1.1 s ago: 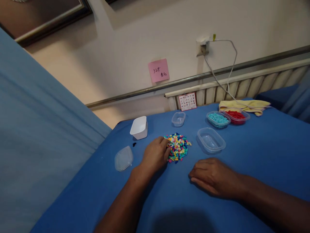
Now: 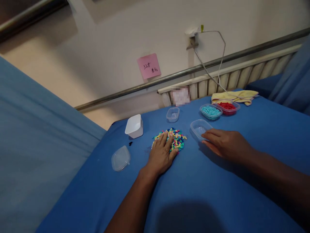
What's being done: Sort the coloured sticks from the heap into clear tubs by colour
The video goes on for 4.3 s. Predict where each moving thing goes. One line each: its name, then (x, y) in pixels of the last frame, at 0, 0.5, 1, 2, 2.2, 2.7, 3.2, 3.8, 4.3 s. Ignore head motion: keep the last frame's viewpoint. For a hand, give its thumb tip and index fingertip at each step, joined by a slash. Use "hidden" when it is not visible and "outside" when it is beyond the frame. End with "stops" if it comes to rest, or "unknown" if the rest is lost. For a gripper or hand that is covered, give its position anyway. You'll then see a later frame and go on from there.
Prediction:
heap of multicoloured sticks: (170, 140) (171, 141) (169, 140) (168, 144) (168, 146) (164, 150) (170, 144) stops
left hand: (179, 150)/(174, 136) (171, 146)/(173, 142) (184, 152)/(185, 142) (157, 136)/(156, 132) (160, 137)/(163, 134) (151, 137)/(163, 134) (162, 143)/(166, 135) (175, 149)/(176, 137) (190, 164)/(186, 145)
right hand: (205, 142)/(202, 138) (197, 165)/(192, 163) (194, 173)/(189, 170) (173, 150)/(176, 135) (167, 137)/(170, 133) (167, 139)/(163, 131) (188, 164)/(182, 161) (194, 148)/(191, 145) (202, 140)/(200, 138)

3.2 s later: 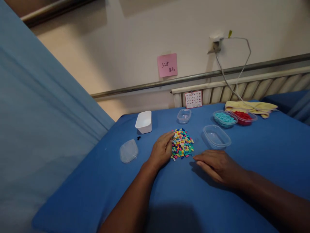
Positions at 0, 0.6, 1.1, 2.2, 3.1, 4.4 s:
heap of multicoloured sticks: (181, 144) (182, 143) (181, 144) (178, 150) (181, 150) (181, 152)
left hand: (173, 142)/(177, 135) (186, 149)/(186, 138) (200, 166)/(197, 148) (180, 168)/(182, 152) (173, 168)/(178, 169) (182, 160)/(181, 147)
right hand: (199, 166)/(193, 162) (208, 151)/(204, 148) (215, 145)/(213, 143) (180, 161)/(176, 146) (188, 204)/(176, 169) (191, 193)/(182, 163)

